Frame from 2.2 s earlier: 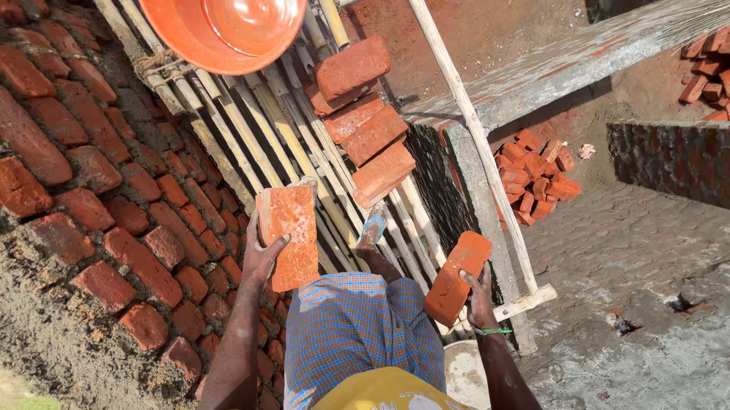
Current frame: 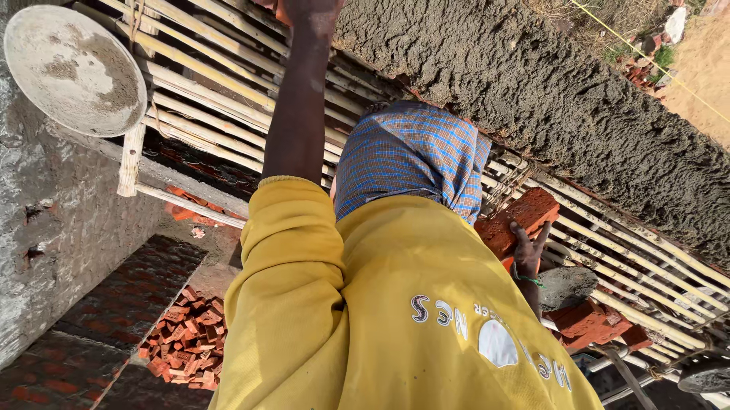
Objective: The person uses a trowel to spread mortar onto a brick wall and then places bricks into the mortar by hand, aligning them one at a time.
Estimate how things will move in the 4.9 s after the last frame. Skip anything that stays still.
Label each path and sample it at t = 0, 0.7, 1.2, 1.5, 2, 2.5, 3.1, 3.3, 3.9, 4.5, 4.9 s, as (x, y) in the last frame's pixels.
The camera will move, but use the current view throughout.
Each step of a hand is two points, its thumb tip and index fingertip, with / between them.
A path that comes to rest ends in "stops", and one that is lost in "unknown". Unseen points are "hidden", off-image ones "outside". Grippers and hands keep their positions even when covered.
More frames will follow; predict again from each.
deep orange-red brick: (517, 223) (503, 229) (499, 231) (489, 225) (406, 173) (353, 77) outside outside outside stops
right hand: (514, 221)/(544, 213) (497, 235)/(529, 225) (496, 233)/(530, 222) (486, 229)/(521, 214) (422, 195)/(425, 162) (335, 83)/(413, 61) outside outside outside outside outside

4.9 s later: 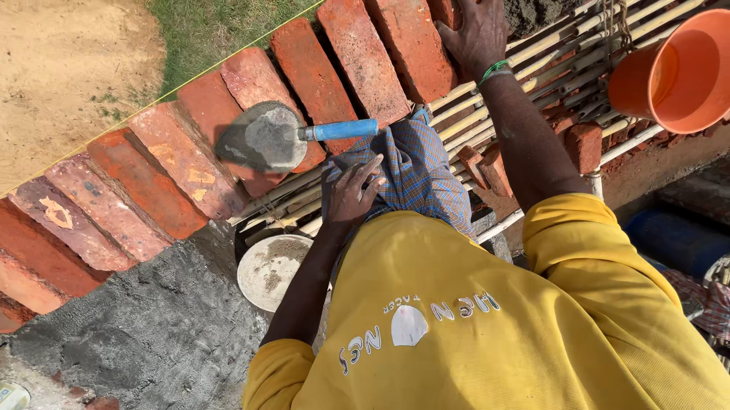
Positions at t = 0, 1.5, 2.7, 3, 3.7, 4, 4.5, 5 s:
deep orange-red brick: (446, 15) (471, 15) stops
red brick with stamped letters: hidden hidden hidden hidden (587, 154) (584, 151) (517, 105) (405, 146)
light red brick with stamped letters: hidden hidden (503, 172) (503, 172) (501, 172) (516, 175) (548, 188) (617, 148)
left hand: (382, 180)/(380, 155) (346, 206)/(338, 185) (501, 140)/(494, 122) (533, 130)/(528, 117) (571, 151)/(601, 153) (561, 143)/(591, 145) (507, 130)/(520, 99) (412, 174)/(403, 133)
right hand: (441, 25)/outside (397, 50)/(406, 18) (498, 221)/(496, 224) (495, 186)/(488, 188) (491, 167)/(479, 178) (503, 167)/(493, 172) (531, 189)/(514, 185) (604, 157)/(595, 149)

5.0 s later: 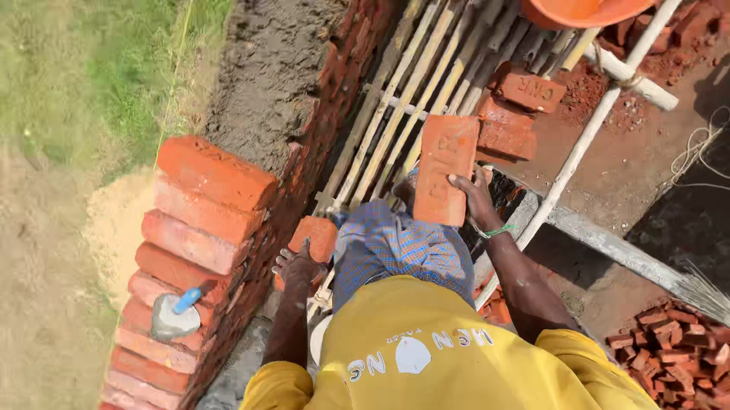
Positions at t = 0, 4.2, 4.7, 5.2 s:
red brick with stamped letters: (308, 248) (293, 326) (299, 326) (303, 279)
light red brick with stamped letters: (446, 170) hidden hidden (262, 133)
left hand: (326, 267)/(305, 237) (310, 336)/(286, 330) (313, 335)/(288, 322) (321, 294)/(294, 274)

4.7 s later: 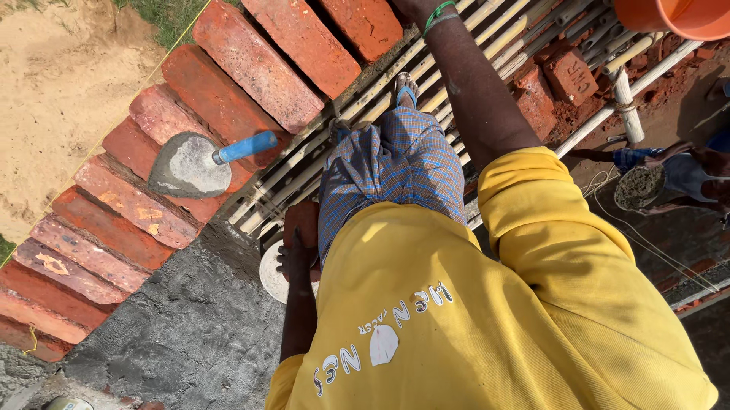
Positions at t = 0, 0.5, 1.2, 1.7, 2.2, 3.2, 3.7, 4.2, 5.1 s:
red brick with stamped letters: (301, 231) (328, 181) outside outside outside outside outside stops
left hand: (322, 243)/(291, 224) (350, 201)/(319, 172) (561, 58)/outside (367, 37)/outside (365, 26)/outside (365, 32)/(348, 3) outside outside outside

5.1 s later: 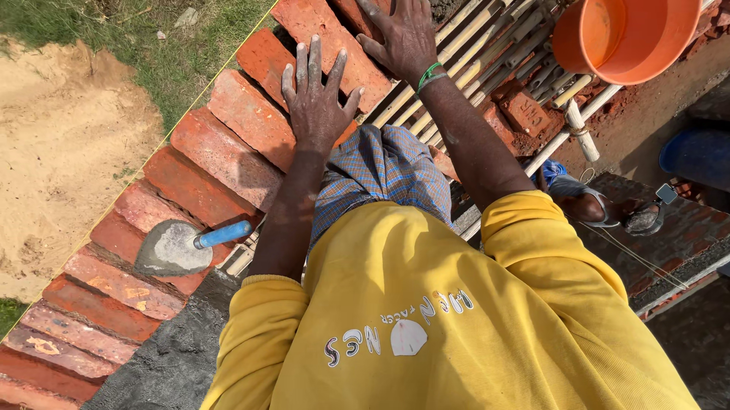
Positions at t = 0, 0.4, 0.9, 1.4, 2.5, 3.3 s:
orange-red brick: hidden (494, 146) (494, 146) (494, 146) (492, 154) (451, 122)
pale red brick: hidden hidden (469, 170) (469, 170) (451, 171) (492, 205)
left hand: (358, 86)/(341, 49) (357, 88)/(341, 50) (370, 59)/(348, 20) (472, 124)/(472, 88) (476, 160)/(501, 148) (455, 142)/(458, 109)
right hand: (360, 37)/outside (356, 36)/outside (463, 142)/(473, 127) (449, 259)/(444, 258) (431, 155)/(433, 180) (486, 213)/(477, 207)

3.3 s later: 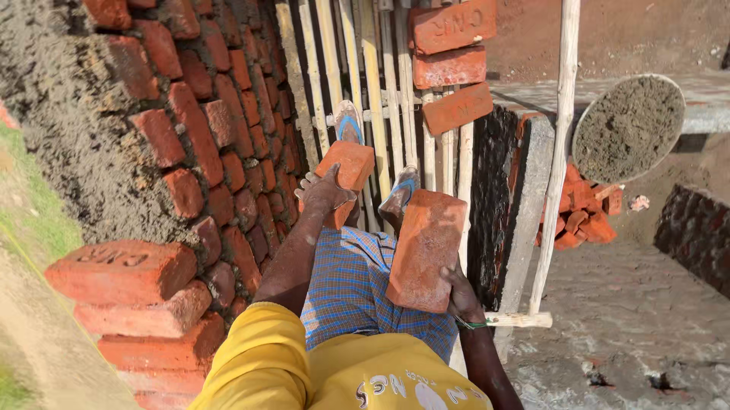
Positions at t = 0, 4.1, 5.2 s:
orange-red brick: (341, 180) (320, 314) (111, 171)
pale red brick: (428, 251) (129, 258) (80, 255)
left hand: (356, 200)/(336, 162) (326, 327)/(302, 316) (140, 256)/(93, 256)
right hand: (438, 255)/(443, 235) (146, 220)/(115, 194) (116, 201)/(62, 170)

